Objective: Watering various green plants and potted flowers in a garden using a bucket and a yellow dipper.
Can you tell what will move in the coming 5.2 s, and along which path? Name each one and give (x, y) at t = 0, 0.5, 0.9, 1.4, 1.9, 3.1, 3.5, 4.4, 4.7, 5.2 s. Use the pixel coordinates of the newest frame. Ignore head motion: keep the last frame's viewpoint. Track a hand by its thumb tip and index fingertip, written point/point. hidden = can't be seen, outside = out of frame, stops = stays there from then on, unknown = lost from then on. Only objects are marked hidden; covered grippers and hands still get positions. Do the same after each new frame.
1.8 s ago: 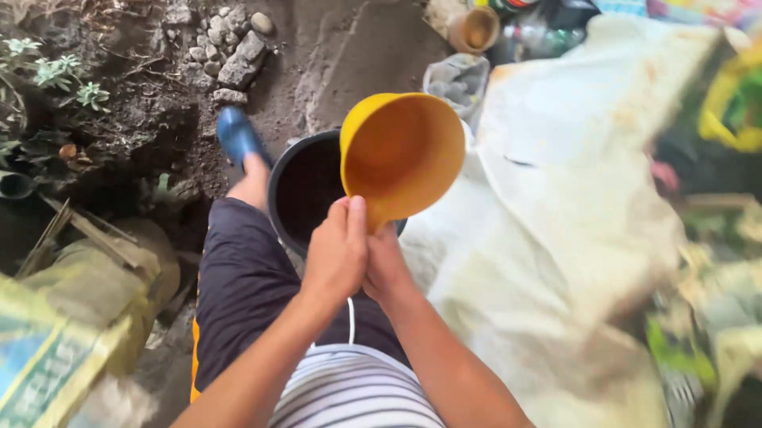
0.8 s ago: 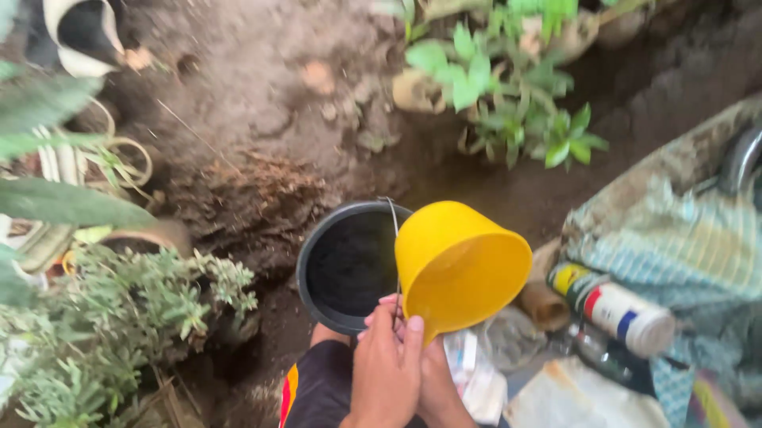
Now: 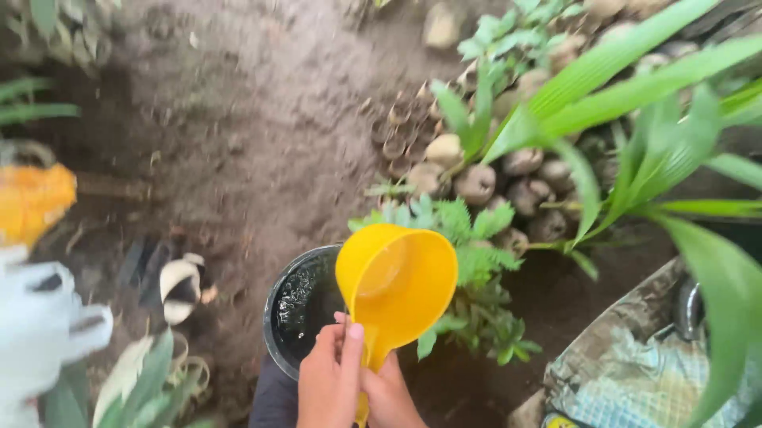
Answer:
black plastic bucket: (317, 311) (313, 22) outside outside outside outside outside outside outside (409, 136)
yellow plastic dipper: (395, 285) (414, 20) outside outside outside outside outside outside outside (448, 105)
left hand: (355, 328)/(354, 332) outside/(355, 42) outside outside outside outside outside outside outside (368, 79)/(362, 94)
right hand: (345, 353)/(344, 318) (344, 64)/(349, 57) outside outside outside outside outside outside outside (428, 138)/(432, 135)

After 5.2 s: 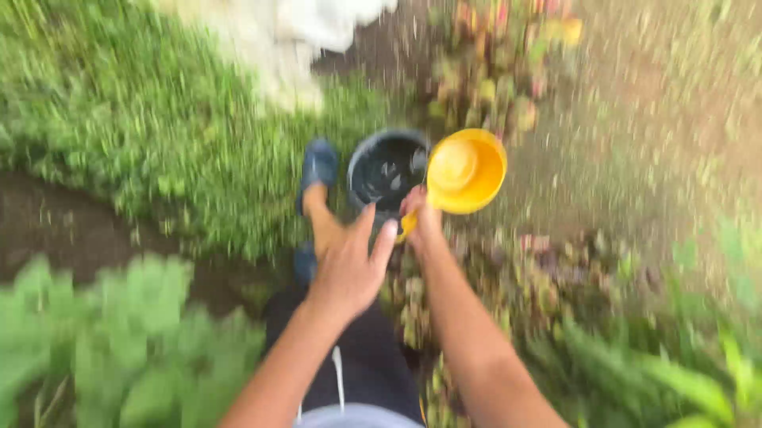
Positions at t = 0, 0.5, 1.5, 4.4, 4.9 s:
black plastic bucket: (391, 174) (413, 237) (410, 218) stops
yellow plastic dipper: (464, 174) (450, 275) (421, 235) hidden outside
left hand: (395, 229)/(368, 208) (375, 367)/(369, 343) (363, 329)/(361, 307) unknown
right hand: (410, 198)/(417, 194) (407, 275)/(416, 270) (403, 254)/(415, 251) unknown

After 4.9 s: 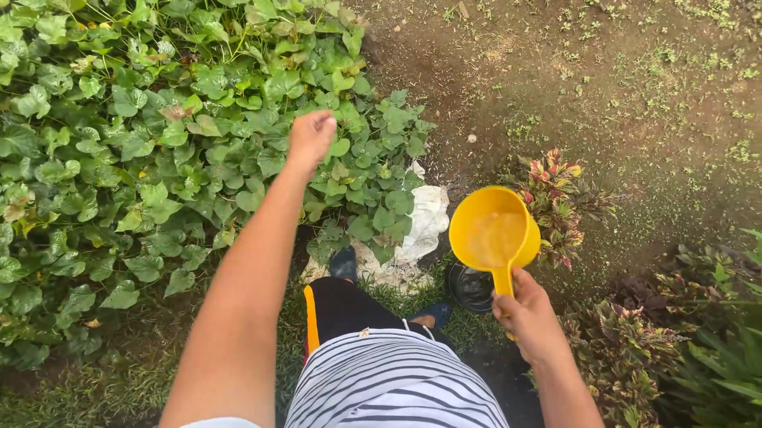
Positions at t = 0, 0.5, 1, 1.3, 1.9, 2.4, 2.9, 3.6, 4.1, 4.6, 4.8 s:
yellow plastic dipper: (494, 233) (577, 84) (529, 289) (510, 283) (506, 274) (524, 227) (372, 149) (312, 195) (280, 188) (300, 213) (185, 202)
left hand: (333, 123)/(330, 111) (396, 27)/(393, 48) (464, 207)/(460, 201) (489, 254)/(487, 247) (505, 266)/(502, 259) (449, 197)/(443, 191) (231, 71)/(240, 116) (234, 174)/(238, 189) (77, 180)/(107, 217) (213, 202)/(219, 218) (189, 193)/(209, 207)
right hand: (493, 297)/(494, 270) (560, 160)/(604, 100) (525, 319)/(523, 310) (506, 308)/(510, 297) (509, 304)/(506, 301) (533, 283)/(538, 261) (431, 223)/(415, 206) (357, 257)/(355, 223) (352, 258)/(338, 229) (346, 276)/(341, 240) (274, 277)/(246, 236)

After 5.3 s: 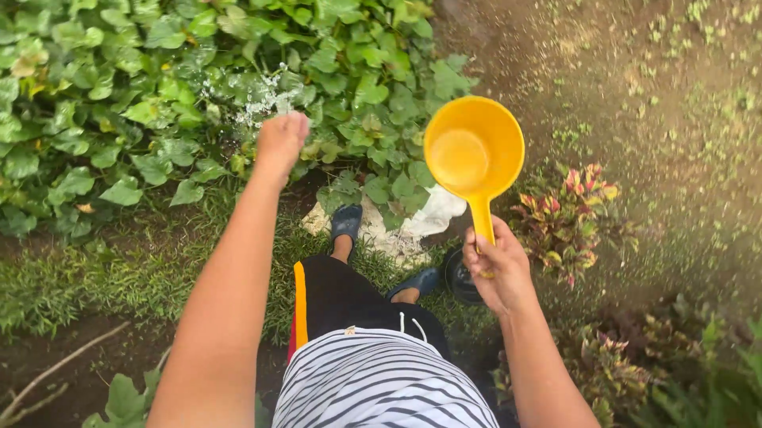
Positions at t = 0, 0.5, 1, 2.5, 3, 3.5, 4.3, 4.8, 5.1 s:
yellow plastic dipper: (474, 150) (526, 283) (495, 273) (677, 212) (590, 260) (630, 242) (654, 217) (601, 267) (534, 299)
left hand: (299, 118)/(309, 129) (487, 214)/(481, 209) (503, 255)/(500, 250) (544, 25)/(515, 29) (492, 154)/(485, 154) (518, 109)/(479, 138) (520, 146)/(513, 161) (486, 190)/(469, 200) (489, 234)/(481, 231)
right hand: (475, 240)/(475, 215) (510, 314)/(514, 307) (482, 295)/(491, 287) (674, 321)/(659, 295) (585, 340)/(592, 310) (641, 349)/(626, 319) (615, 325)/(655, 292) (581, 335)/(583, 315) (522, 328)/(523, 324)

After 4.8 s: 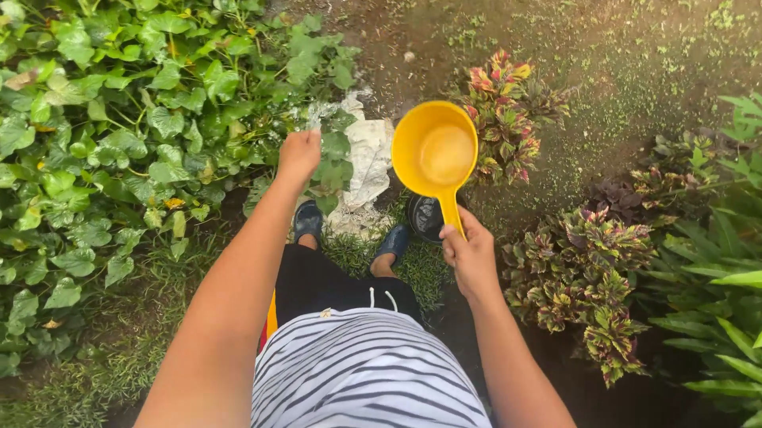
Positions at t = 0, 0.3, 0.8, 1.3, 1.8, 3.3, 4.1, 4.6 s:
yellow plastic dipper: (435, 150) (464, 209) (449, 201) (456, 200) (424, 143) outside (358, 150) (469, 222)
left hand: (316, 131)/(313, 148) (372, 170)/(369, 171) (429, 189)/(428, 182) (410, 177)/(412, 176) (341, 131)/(343, 123) (82, 22)/(97, 38) (285, 99)/(283, 89) (455, 182)/(453, 170)
right hand: (445, 226)/(445, 206) (463, 243)/(463, 238) (446, 227)/(451, 216) (463, 233)/(460, 229) (448, 224)/(451, 196) (112, 162)/(72, 94) (387, 241)/(377, 218) (460, 255)/(465, 249)

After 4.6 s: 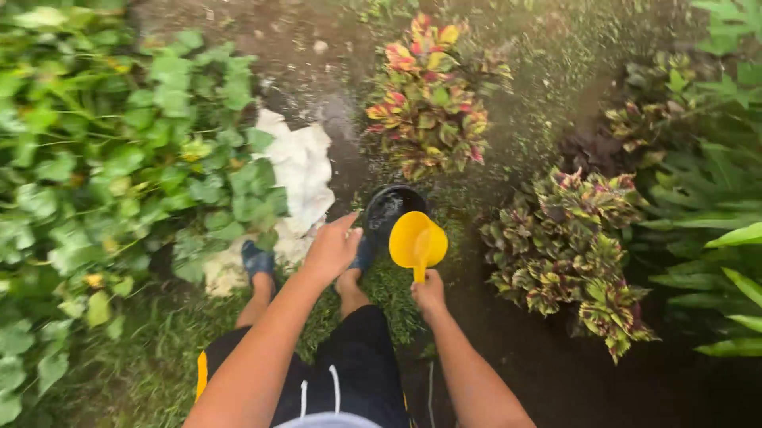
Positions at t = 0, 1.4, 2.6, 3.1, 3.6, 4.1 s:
yellow plastic dipper: (417, 241) (360, 214) outside (119, 313) hidden outside
left hand: (359, 231)/(356, 213) (281, 208)/(281, 205) outside outside outside outside
right hand: (414, 282)/(419, 273) (386, 292)/(390, 264) outside (199, 382)/(195, 350) unknown

